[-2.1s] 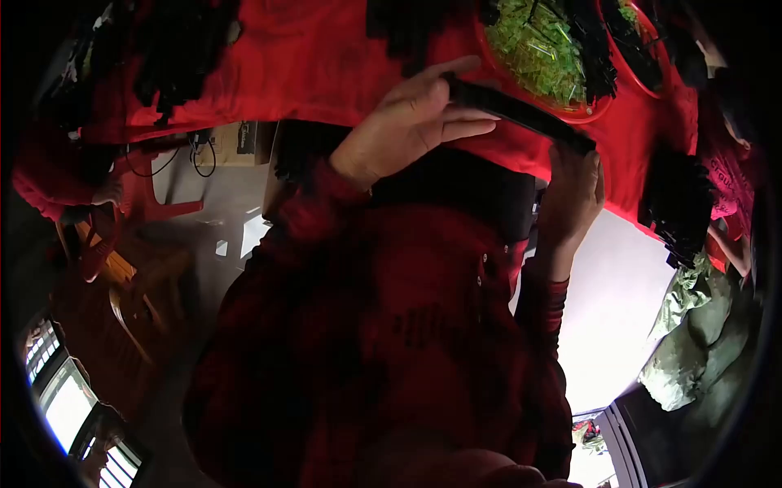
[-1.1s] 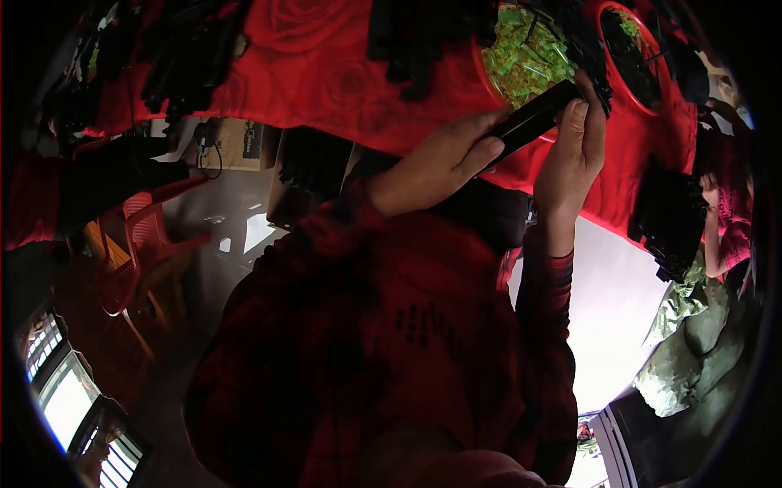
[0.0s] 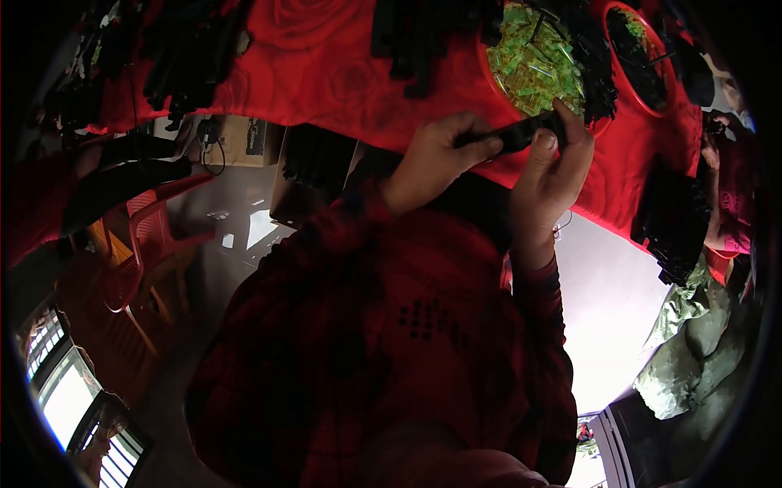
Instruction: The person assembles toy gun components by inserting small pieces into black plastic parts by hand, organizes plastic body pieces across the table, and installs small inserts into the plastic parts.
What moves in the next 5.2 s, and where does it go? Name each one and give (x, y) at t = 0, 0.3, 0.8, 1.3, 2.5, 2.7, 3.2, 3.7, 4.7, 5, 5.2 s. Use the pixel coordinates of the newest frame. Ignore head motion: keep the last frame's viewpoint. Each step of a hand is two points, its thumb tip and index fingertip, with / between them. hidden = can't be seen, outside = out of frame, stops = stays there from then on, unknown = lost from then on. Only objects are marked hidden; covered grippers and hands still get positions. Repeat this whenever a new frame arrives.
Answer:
long black plastic toy gun part: (513, 135) (509, 156) (513, 153) (480, 164) (497, 160) (496, 163) (499, 190) (498, 165) (496, 175) (490, 166) (486, 156)
left hand: (492, 145)/(492, 143) (495, 161)/(493, 156) (501, 162)/(501, 170) (476, 134)/(499, 151) (479, 167)/(483, 164) (478, 169)/(477, 167) (480, 193)/(485, 185) (480, 173)/(475, 173) (469, 180)/(467, 177) (467, 168)/(464, 165) (467, 154)/(457, 145)
right hand: (542, 129)/(555, 107) (532, 157)/(554, 129) (543, 136)/(551, 121) (554, 132)/(548, 125) (526, 148)/(546, 131) (519, 157)/(543, 137) (513, 189)/(544, 166) (533, 158)/(538, 140) (521, 174)/(538, 155) (518, 169)/(530, 153) (516, 161)/(520, 149)

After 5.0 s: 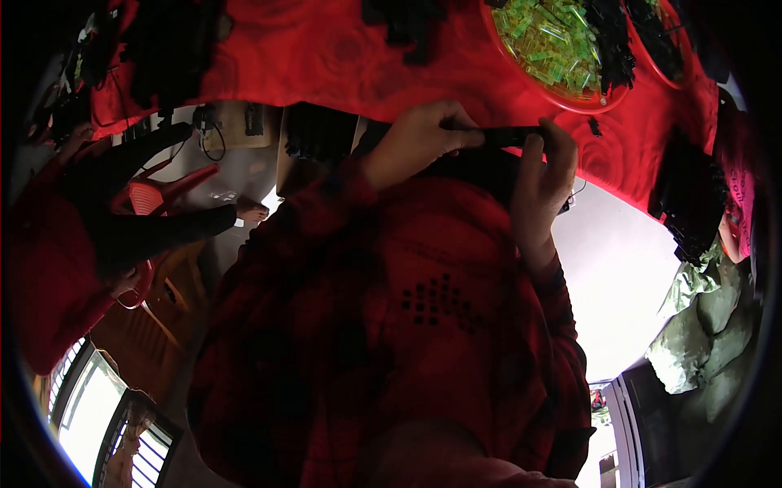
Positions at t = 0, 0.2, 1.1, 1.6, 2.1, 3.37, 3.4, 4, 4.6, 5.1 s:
long black plastic toy gun part: (501, 137) (496, 125) (493, 107) (486, 108) (488, 108) (505, 111) (506, 111) (505, 131) (502, 151) (499, 149)
left hand: (476, 140)/(473, 135) (475, 124)/(464, 113) (469, 107)/(465, 91) (466, 107)/(464, 97) unknown
right hand: (531, 140)/(543, 123) (528, 130)/(532, 117) (537, 82)/(539, 71) (504, 114)/(511, 104) (497, 114)/(503, 105) (568, 55)/(566, 44) (564, 61)/(556, 48) (532, 103)/(527, 86) (533, 131)/(532, 118) (534, 124)/(530, 114)

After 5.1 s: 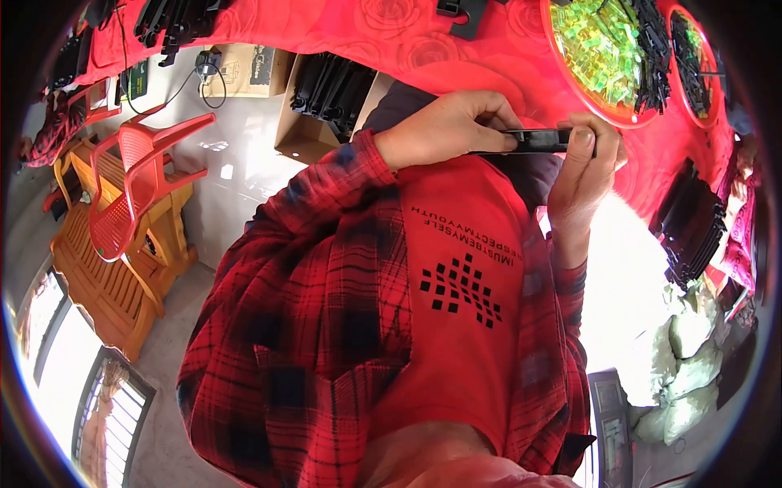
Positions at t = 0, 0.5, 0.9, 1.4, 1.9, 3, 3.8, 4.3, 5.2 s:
long black plastic toy gun part: (536, 140) (509, 145) (523, 134) (521, 141) (510, 143) (508, 151) (513, 161) (509, 159) (522, 120)
left hand: (509, 144)/(519, 132) (475, 156)/(522, 136) (493, 148)/(512, 134) (491, 148)/(495, 143) (493, 150)/(502, 137) (488, 156)/(492, 151) (494, 164)/(489, 158) (484, 164)/(490, 157) (503, 127)/(503, 124)
right hand: (578, 126)/(575, 115) (601, 111)/(578, 109) (596, 109)/(571, 105) (566, 116)/(555, 109) (545, 115)/(538, 107) (535, 129)/(534, 123) (543, 154)/(541, 145) (549, 145)/(543, 141) (564, 92)/(556, 79)

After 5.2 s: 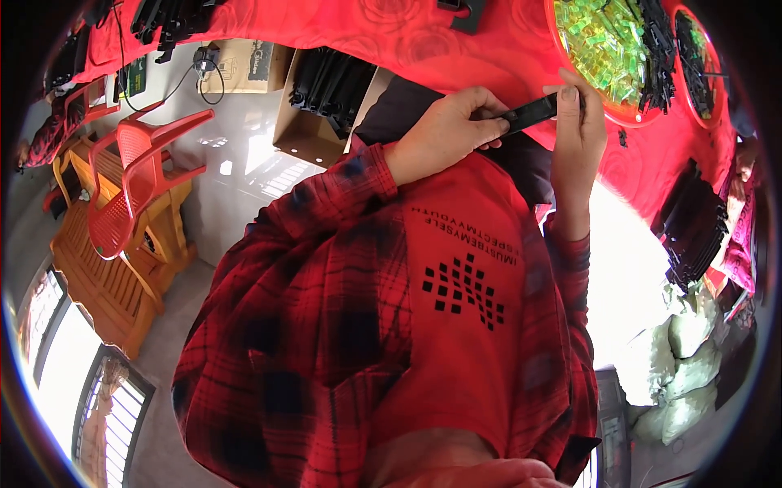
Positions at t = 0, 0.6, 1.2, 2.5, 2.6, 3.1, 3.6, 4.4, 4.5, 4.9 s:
long black plastic toy gun part: (524, 116) (519, 81) (522, 99) (513, 133) (519, 136) (513, 136) (511, 123) (515, 105) stops
left hand: (505, 124)/(505, 120) (502, 107)/(504, 97) (515, 104)/(523, 93) (496, 148)/(503, 137) (497, 149)/(507, 139) (493, 142)/(506, 125) (488, 139)/(488, 124) (501, 125)/(496, 121) stops
right hand: (567, 89)/(559, 75) (517, 87)/(539, 66) (536, 85)/(542, 73) (510, 147)/(517, 147) (512, 155)/(519, 153) (513, 145)/(519, 145) (501, 138)/(507, 138) (507, 124)/(513, 123) (508, 123)/(514, 122) (516, 118)/(520, 114)

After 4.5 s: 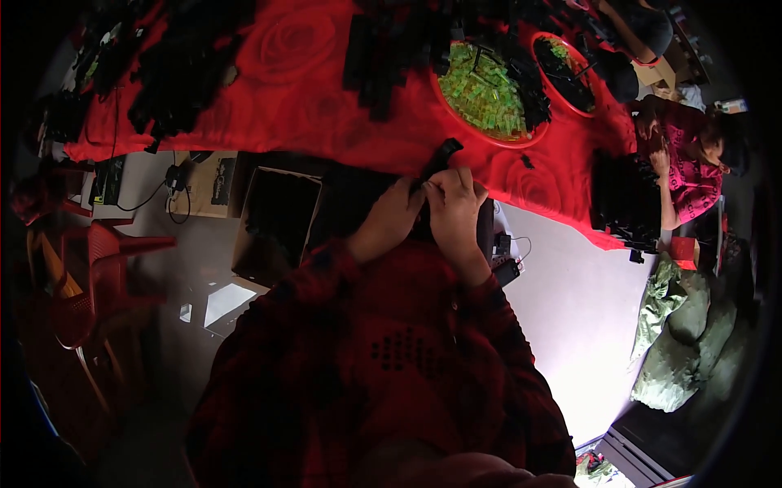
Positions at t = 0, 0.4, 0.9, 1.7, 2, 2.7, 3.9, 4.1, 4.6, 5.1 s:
left hand: (424, 189)/(420, 193) (427, 191)/(419, 194) (424, 187)/(419, 187) (429, 182)/(430, 184) (429, 183)/(428, 186) (437, 179)/(438, 188) (427, 161)/(433, 174) (424, 165)/(429, 175) (425, 174)/(430, 177) (418, 182)/(422, 179)
right hand: (429, 186)/(433, 183) (434, 182)/(437, 178) (433, 181)/(438, 179) (465, 172)/(474, 155) (452, 170)/(481, 145) (452, 169)/(485, 132) (447, 154)/(470, 139) (435, 168)/(436, 160) (434, 176)/(437, 172) (430, 179)/(433, 178)

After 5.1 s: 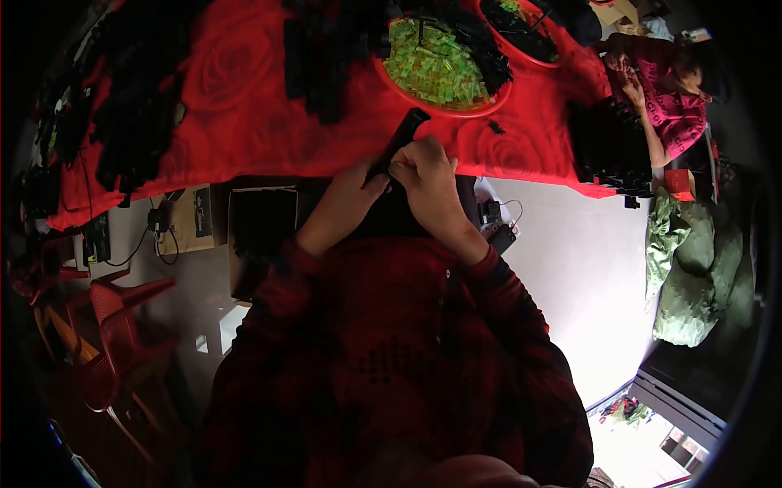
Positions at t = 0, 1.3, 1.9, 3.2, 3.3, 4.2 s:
long black plastic toy gun part: (392, 151) (409, 140) (394, 157) (388, 152) (389, 147) (401, 143)
right hand: (396, 169)/(399, 167) (429, 145)/(442, 126) (394, 171)/(397, 166) (391, 172)/(393, 165) (395, 165)/(396, 157) (419, 145)/(418, 129)

